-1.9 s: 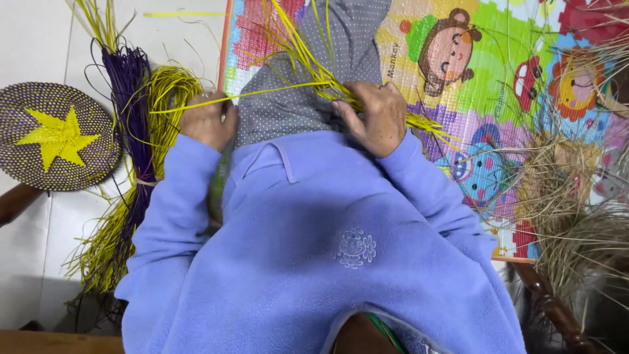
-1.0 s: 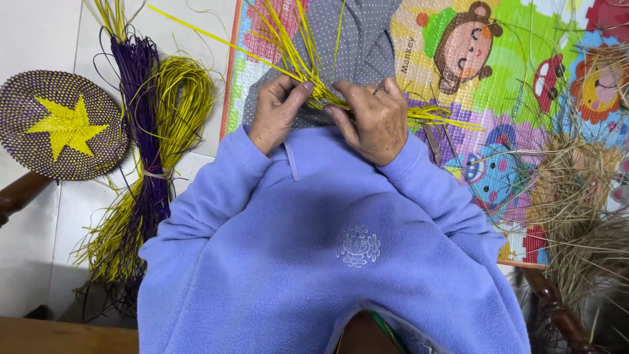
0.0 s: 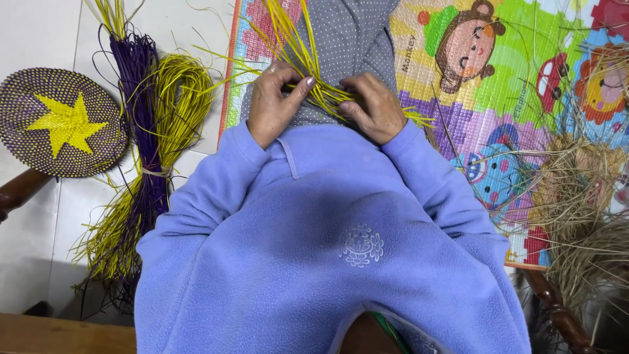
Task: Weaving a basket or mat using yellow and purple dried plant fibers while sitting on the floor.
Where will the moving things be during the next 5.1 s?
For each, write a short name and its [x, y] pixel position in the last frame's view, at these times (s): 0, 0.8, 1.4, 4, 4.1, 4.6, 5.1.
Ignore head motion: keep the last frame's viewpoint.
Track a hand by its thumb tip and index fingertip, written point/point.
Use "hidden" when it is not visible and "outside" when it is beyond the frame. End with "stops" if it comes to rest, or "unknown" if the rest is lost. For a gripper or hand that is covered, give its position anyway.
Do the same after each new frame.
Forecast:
yellow fiber weaving piece: [319, 88] [328, 76] stops
small bunch of loose yellow fibers: [115, 26] [115, 26] [115, 26] hidden [1, 57] [327, 91] [355, 96]
tied bundle of purple and yellow fibers: [152, 169] [152, 169] [145, 174] [201, 174] stops
left hand: [309, 83]/[299, 90] [211, 58]/[208, 52] [208, 108]/[187, 93] unknown
right hand: [340, 103]/[343, 86] [351, 83]/[351, 68] [363, 71]/[365, 65] [364, 112]/[363, 67] [375, 100]/[378, 61] [380, 96]/[379, 85] [373, 94]/[365, 89]

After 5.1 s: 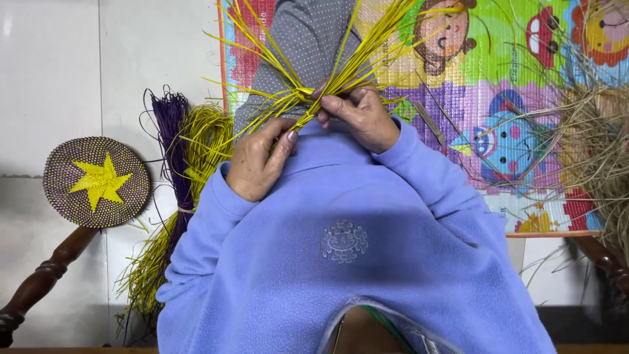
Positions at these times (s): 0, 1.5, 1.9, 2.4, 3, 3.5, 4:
small bunch of loose yellow fibers: [316, 106] [335, 112] [167, 120] [158, 112] [159, 148] stops
long yellow fiber strand: hidden hidden [466, 27] [338, 79] [274, 117] [263, 119] [270, 113]
left hand: [293, 135]/[298, 128] [301, 133]/[300, 127] [159, 137]/[156, 132] [189, 131]/[186, 125] [281, 127]/[286, 109] [223, 92]/[232, 95] [215, 88]/[226, 98]
right hand: [325, 102]/[318, 99] [361, 90]/[365, 85] [487, 31]/[491, 24] [360, 89]/[365, 87] [306, 155]/[308, 150] [310, 152]/[312, 147] [327, 134]/[330, 127]

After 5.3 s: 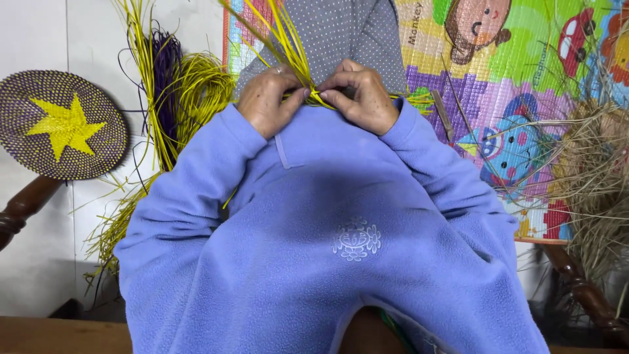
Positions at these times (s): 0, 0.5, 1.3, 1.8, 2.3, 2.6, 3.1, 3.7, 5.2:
yellow fiber weaving piece: [314, 95] [305, 71] [301, 68] [296, 63] [300, 67] [299, 65] [297, 60] stops
left hand: [301, 94]/[302, 89] [292, 75]/[297, 69] [290, 71]/[287, 65] [280, 61]/[281, 57] [287, 71]/[285, 68] stops
right hand: [325, 95]/[322, 91] [316, 78]/[314, 73] [316, 70]/[315, 68] [313, 60]/[314, 62] [314, 61]/[315, 61] [314, 64]/[316, 62] [312, 60]/[308, 52] [307, 63]/[298, 54] [301, 62]/[299, 51]

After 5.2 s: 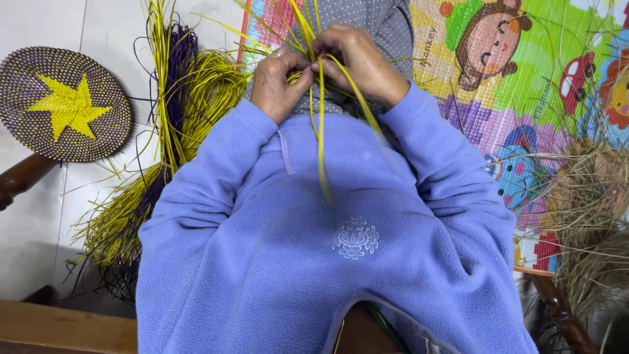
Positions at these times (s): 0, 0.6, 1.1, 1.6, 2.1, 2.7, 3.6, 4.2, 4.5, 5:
right hand: [321, 67]/[320, 56] [317, 67]/[315, 60] [320, 82]/[315, 77] [324, 67]/[318, 56] [320, 79]/[320, 75] [325, 60]/[319, 54] [322, 42]/[325, 37] [315, 61]/[321, 56] [321, 65]/[317, 59] [319, 59]/[319, 53]

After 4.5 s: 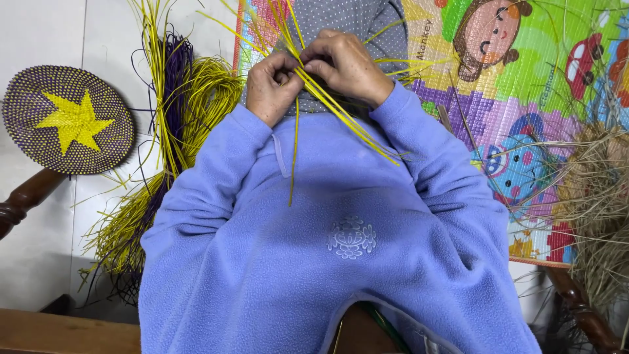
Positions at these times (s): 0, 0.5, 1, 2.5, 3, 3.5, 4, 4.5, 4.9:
yellow fiber weaving piece: [300, 67] [299, 62] [301, 61] [304, 67] [308, 59] [316, 57] [312, 58] [314, 52] [314, 52]
small bunch of loose yellow fibers: [159, 100] [159, 100] [159, 100] [159, 100] [159, 100] [159, 100] [159, 100] [131, 21] [126, 43]
left hand: [298, 76]/[297, 76] [300, 76]/[297, 75] [299, 74]/[296, 83] [303, 72]/[305, 71] [304, 57]/[303, 58] [311, 60]/[308, 54] [284, 27]/[289, 39] [121, 6]/[161, 18] [149, 52]/[132, 50]
right hand: [311, 67]/[307, 61] [308, 61]/[308, 56] [323, 97]/[321, 94] [328, 67]/[328, 62] [346, 91]/[353, 88] [301, 93]/[326, 30] [370, 74]/[375, 71] [382, 122]/[371, 65] [400, 65]/[399, 23]

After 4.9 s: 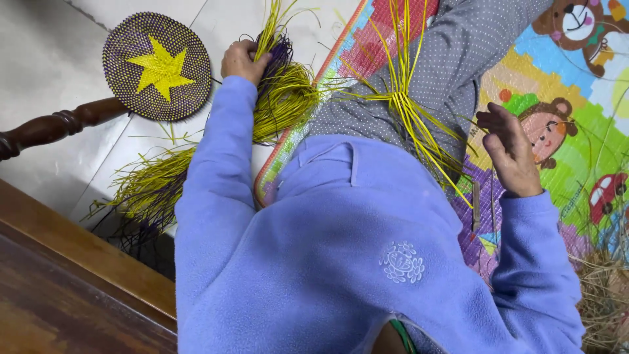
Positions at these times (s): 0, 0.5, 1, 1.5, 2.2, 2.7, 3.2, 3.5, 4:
small bunch of loose yellow fibers: [265, 44] [303, 69] [340, 101] [348, 111] [345, 116] [342, 108] [329, 97] [330, 91] [318, 84]
long yellow fiber strand: hidden hidden hidden [430, 88] [423, 85] [421, 77] [377, 104] [379, 98] [428, 91]
left hand: [268, 57]/[256, 51] [302, 75]/[306, 71] [332, 96]/[333, 115] [336, 113]/[341, 109] [334, 118]/[321, 136] [332, 111]/[331, 121] [321, 95]/[323, 98] [323, 88]/[326, 96] [327, 94]/[328, 72]
right hand: [484, 138]/[490, 107] [451, 130]/[451, 118] [449, 95]/[450, 88] [448, 85]/[449, 85] [451, 73]/[457, 77] [453, 66]/[460, 69] [400, 125]/[399, 111] [394, 115]/[393, 105] [424, 97]/[424, 88]

